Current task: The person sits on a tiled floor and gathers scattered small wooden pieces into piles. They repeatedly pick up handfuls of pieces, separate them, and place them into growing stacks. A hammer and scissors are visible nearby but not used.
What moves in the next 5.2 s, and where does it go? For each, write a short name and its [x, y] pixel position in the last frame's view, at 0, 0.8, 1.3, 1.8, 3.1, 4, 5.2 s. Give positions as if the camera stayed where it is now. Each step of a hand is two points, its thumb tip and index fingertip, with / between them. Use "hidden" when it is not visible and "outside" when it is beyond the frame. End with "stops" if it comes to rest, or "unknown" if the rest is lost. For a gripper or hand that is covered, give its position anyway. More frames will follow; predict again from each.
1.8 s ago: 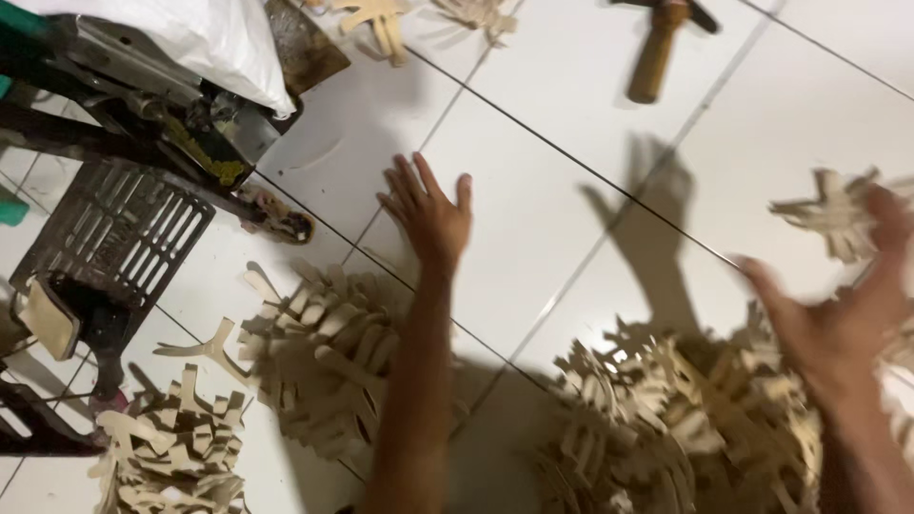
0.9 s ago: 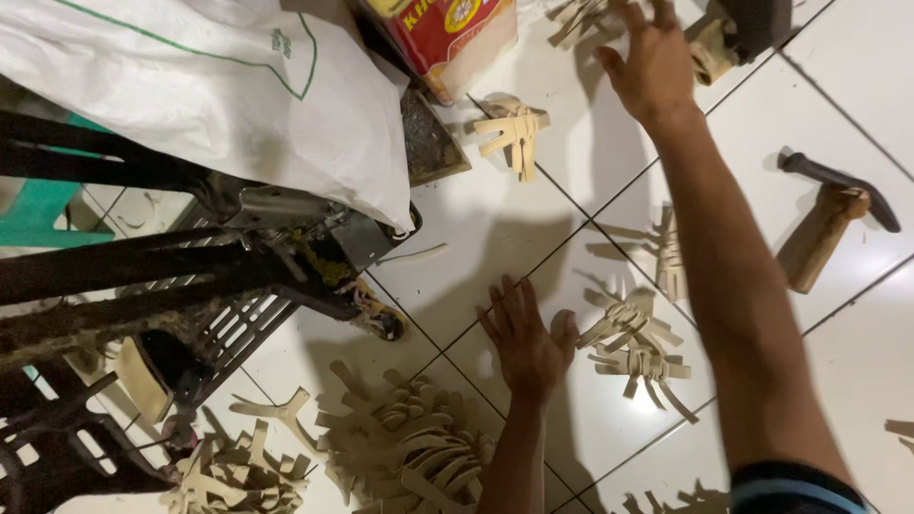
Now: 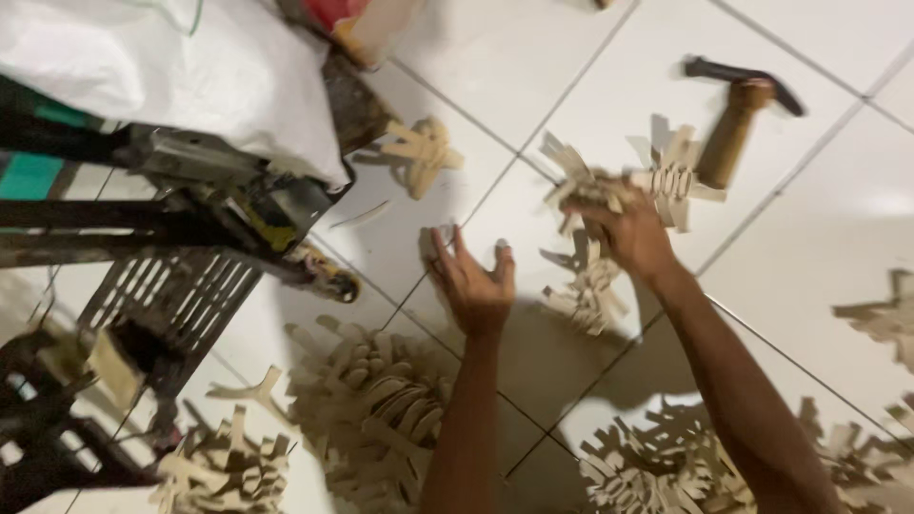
large heap of woven beige pieces: [700, 464] [700, 464] [700, 464] outside outside outside outside
yellowish woven piece: [421, 153] [477, 184] [607, 369] outside hidden hidden hidden
beige woven piece: [586, 186] [573, 332] hidden hidden hidden hidden hidden
beige woven piece: [668, 174] [668, 174] [669, 330] [694, 355] [694, 355] hidden hidden
beige woven piece: [885, 317] [885, 317] [885, 317] [885, 317] outside hidden hidden
left hand: [503, 250]/[451, 230] [503, 213]/[468, 170] [592, 392]/[581, 353] outside [871, 330]/outside outside outside/[725, 509]
right hand: [584, 221]/[562, 208] [670, 255]/[719, 219] [664, 391]/[667, 360] outside outside outside outside

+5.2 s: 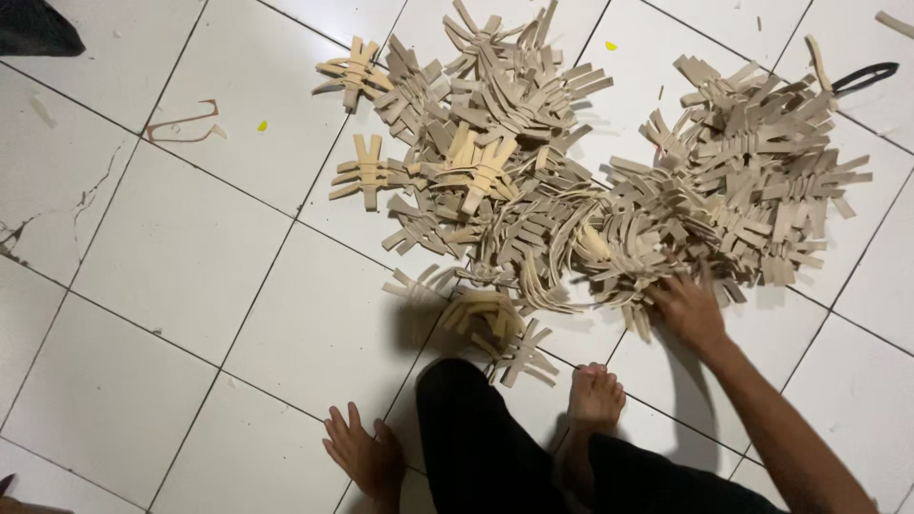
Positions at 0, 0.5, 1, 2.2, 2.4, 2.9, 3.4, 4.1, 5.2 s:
left hand: [377, 422]/[347, 406] [366, 382]/[342, 376] [439, 327]/[417, 311] [417, 443]/[374, 449] [435, 452]/[372, 457] [445, 430]/[363, 441] [598, 403]/[558, 403] [602, 415]/[563, 414] [515, 373]/[501, 400]
right hand: [639, 310]/[637, 292] [664, 316]/[655, 313] [685, 187]/[706, 157] [831, 336]/outside [831, 366]/outside [823, 359]/[906, 335] outside [888, 363]/outside [657, 156]/[616, 91]

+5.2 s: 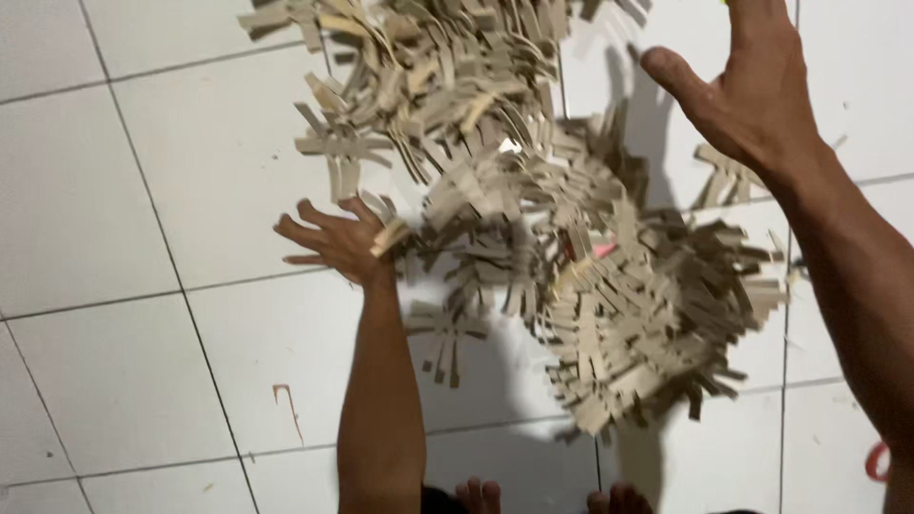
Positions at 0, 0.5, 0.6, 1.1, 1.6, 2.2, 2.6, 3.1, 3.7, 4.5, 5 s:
large heap of woven beige pieces: [471, 128] [513, 72] [509, 75] [491, 91] [522, 241] [537, 255] [537, 255] [537, 255] [533, 373] [506, 335] [494, 351]
left hand: [341, 197]/[303, 201] [362, 215]/[318, 211] [365, 218]/[320, 213] [368, 221]/[322, 215] [372, 193]/[316, 199] [374, 201]/[316, 208] [358, 211]/[312, 208] [358, 209]/[308, 209] [343, 269]/[333, 245] [332, 390]/[296, 380] [315, 403]/[295, 382]
right hand: [649, 76]/outside outside unknown

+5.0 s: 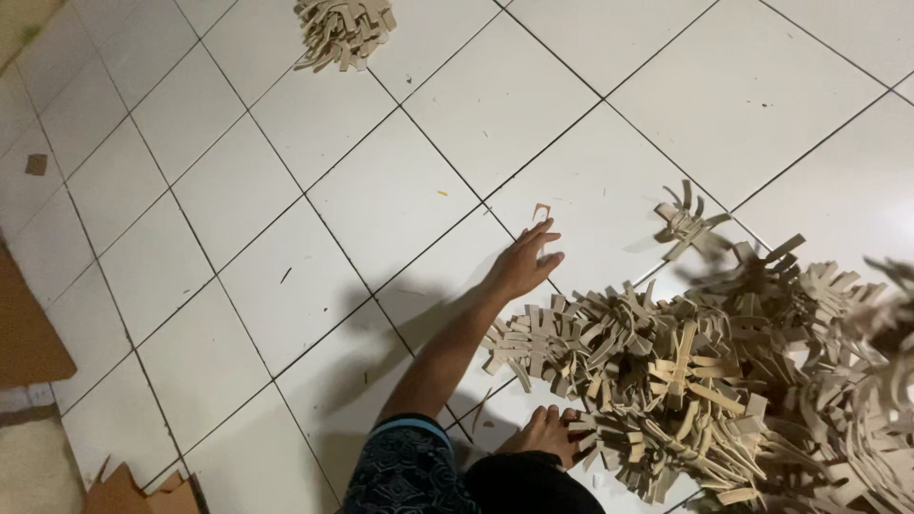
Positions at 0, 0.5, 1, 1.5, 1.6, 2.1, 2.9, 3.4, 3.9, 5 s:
large heap of woven beige pieces: [728, 378] [750, 429] [717, 332] [725, 308] stops
small bunch of woven beige pieces: hidden hidden hidden hidden hidden hidden outside [788, 503] outside outside
left hand: [563, 255]/[560, 232] [548, 399]/[529, 338] [550, 307]/[538, 267] [631, 264]/[644, 228] [698, 314]/[726, 289] [785, 466]/[801, 452] [814, 494]/[888, 482] [748, 495]/[758, 476] outside/[751, 512] outside
right hand: [852, 331]/[885, 305] outside [693, 394]/[780, 374] outside outside outside outside outside outside outside

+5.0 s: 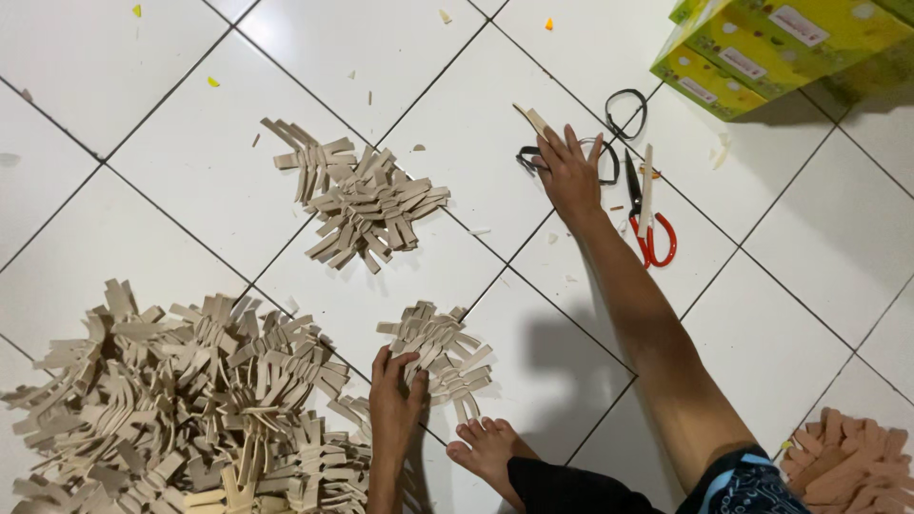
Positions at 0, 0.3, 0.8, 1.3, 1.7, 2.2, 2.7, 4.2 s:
thick bunch of woven beige pieces: [371, 210] [371, 210] [371, 210] [371, 210] [371, 210] [371, 210] [367, 229] [428, 240]
red-handled scissors: [647, 221] [672, 236] [711, 243] [701, 253] [688, 267] stops
folded black band with tan strip: [536, 157] [605, 173] hidden hidden hidden hidden hidden hidden
black loop with beige strip: [593, 161] [640, 160] [751, 230] [731, 239] [715, 248] stops
black band loop: [626, 113] [626, 113] [626, 113] [695, 175] [679, 193] stops
left hand: [421, 372]/[413, 354] [421, 375]/[413, 357] [423, 376]/[414, 355] [394, 386]/[374, 368] [390, 386]/[370, 368] [398, 393]/[381, 375] [368, 504]/[367, 461] [313, 179]/[315, 183]
right hand: [532, 161]/[534, 131] [610, 181]/[619, 153] [655, 183]/[691, 137] [627, 195]/[647, 164] [484, 294]/[484, 252] [484, 302]/[484, 280] [336, 237]/[352, 198] [608, 426]/[599, 369]

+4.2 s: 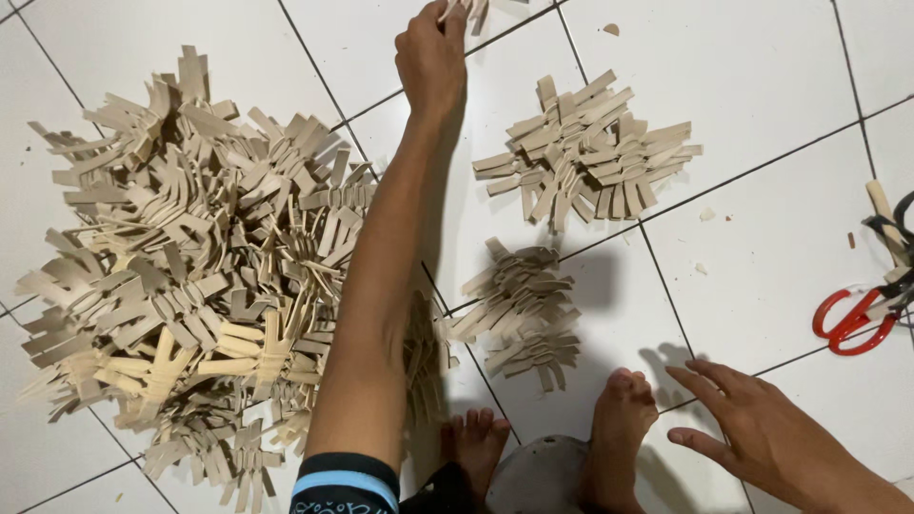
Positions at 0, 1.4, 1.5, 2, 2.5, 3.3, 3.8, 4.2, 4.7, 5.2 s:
small bunch of woven beige pieces: [514, 293] [495, 280] [494, 268] [510, 236] stops
beige woven piece: [533, 353] [582, 365] [605, 329] hidden hidden hidden hidden hidden hidden hidden
beige woven piece: hidden hidden hidden [417, 355] [408, 361] [437, 329] [495, 259] [485, 254] stops
beige woven piece: hidden hidden hidden hidden hidden hidden hidden [610, 211] [647, 216] [647, 216]
beige woven piece: hidden hidden hidden hidden hidden hidden hidden [365, 213] [371, 214] [387, 220]
left hand: [462, 9]/[457, 18] [490, 265]/[483, 255] [492, 248]/[480, 234] [418, 273]/[399, 257] [380, 383]/[360, 318] [396, 376]/[373, 344] [451, 266]/[453, 239] [465, 266]/[438, 227] [372, 252]/[348, 246] [359, 241]/[355, 232]
right hand: [676, 433]/[685, 371] [603, 317]/[599, 308] [637, 287]/[635, 278] [634, 256]/[684, 201] [450, 344]/[448, 294] [457, 333]/[470, 326] [558, 246]/[568, 234] [634, 232]/[634, 219] [456, 261]/[470, 231] [423, 258]/[430, 246]

